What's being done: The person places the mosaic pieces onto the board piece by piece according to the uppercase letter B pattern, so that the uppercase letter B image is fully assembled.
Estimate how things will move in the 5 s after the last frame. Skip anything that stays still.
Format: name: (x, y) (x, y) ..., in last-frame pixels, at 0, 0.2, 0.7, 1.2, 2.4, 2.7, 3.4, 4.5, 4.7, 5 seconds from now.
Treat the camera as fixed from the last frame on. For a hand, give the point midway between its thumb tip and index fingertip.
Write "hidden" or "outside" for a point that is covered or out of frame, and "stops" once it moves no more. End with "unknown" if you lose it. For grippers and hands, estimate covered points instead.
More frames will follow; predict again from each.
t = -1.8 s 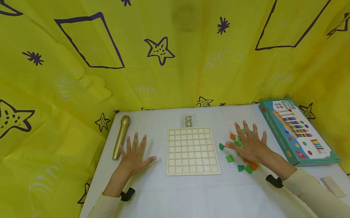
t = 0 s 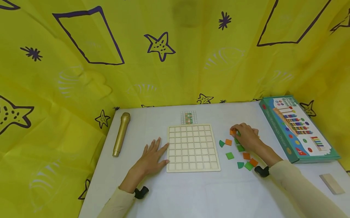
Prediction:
orange square tile: (232, 133) (232, 131) (228, 129) (215, 127) (184, 134) stops
green square tile: (242, 129) (242, 129) (242, 129) (242, 129) (242, 129) (242, 129) (242, 129) (235, 125) stops
right hand: (234, 133) (234, 131) (231, 129) (218, 127) (186, 135) (185, 136) (219, 128) (240, 124) (239, 124) (237, 124)

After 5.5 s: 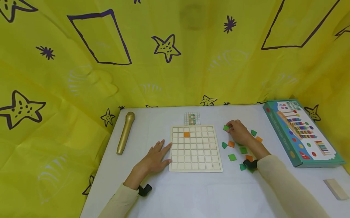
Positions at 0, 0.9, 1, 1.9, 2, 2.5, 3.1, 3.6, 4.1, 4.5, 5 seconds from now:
green square tile: (226, 128) (197, 133) (196, 133) (192, 134) stops
teal quarter-circle tile: (254, 133) (254, 133) (254, 133) (254, 133) (254, 133) (253, 131) (252, 130) (251, 128) (250, 127) (243, 128) (218, 129)
right hand: (230, 128) (200, 132) (198, 133) (197, 136) (200, 134) (246, 129) (255, 130) (256, 128) (253, 127) (246, 128) (221, 130)

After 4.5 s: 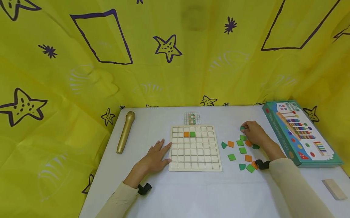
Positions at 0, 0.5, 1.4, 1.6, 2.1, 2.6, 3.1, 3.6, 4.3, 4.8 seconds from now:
teal quarter-circle tile: (242, 128) (218, 129) (198, 134) stops
green square tile: (243, 137) (243, 137) (243, 137) (243, 137) (242, 138) (242, 138) (236, 132) (235, 130) (221, 130) (199, 136)
right hand: (245, 129) (220, 130) (199, 135) (200, 136) (230, 132) (248, 138) (240, 132) (238, 130) (224, 130) (201, 136)

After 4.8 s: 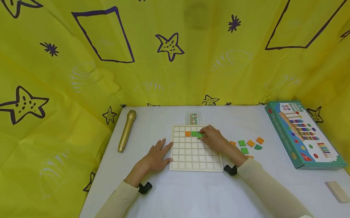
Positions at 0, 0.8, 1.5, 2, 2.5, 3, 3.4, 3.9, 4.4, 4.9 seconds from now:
green square tile: (200, 136) (188, 139) stops
orange square tile: (233, 143) (233, 143) (232, 143) (232, 143) (232, 140) (225, 136) (208, 139) (201, 139) stops
right hand: (203, 136) (190, 142) (221, 138) (233, 144) (235, 141) (228, 135) (211, 139) (203, 141) (205, 142) (228, 138)

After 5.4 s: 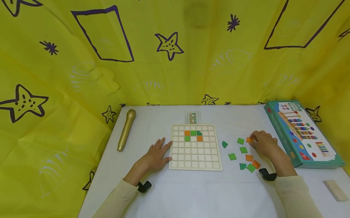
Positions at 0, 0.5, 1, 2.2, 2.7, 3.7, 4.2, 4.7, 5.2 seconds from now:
orange square tile: (249, 140) (245, 136) (232, 131) (187, 144) stops
green square tile: (241, 141) (241, 141) (241, 141) (241, 141) (241, 141) (240, 139) (234, 138) (225, 135) (201, 140)
right hand: (254, 142) (249, 136) (235, 130) (190, 147) (194, 145) (244, 140) (237, 139) (228, 135) (204, 141)

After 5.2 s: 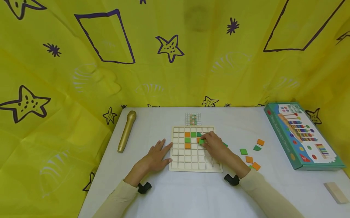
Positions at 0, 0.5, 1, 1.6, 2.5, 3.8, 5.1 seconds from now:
green square tile: (201, 142) (194, 146) stops
teal quarter-circle tile: (225, 145) (225, 145) (224, 145) (222, 145) (223, 143) (203, 145) (200, 146)
right hand: (204, 142) (197, 148) (205, 145) (226, 146) (224, 145) (204, 148) (211, 144)

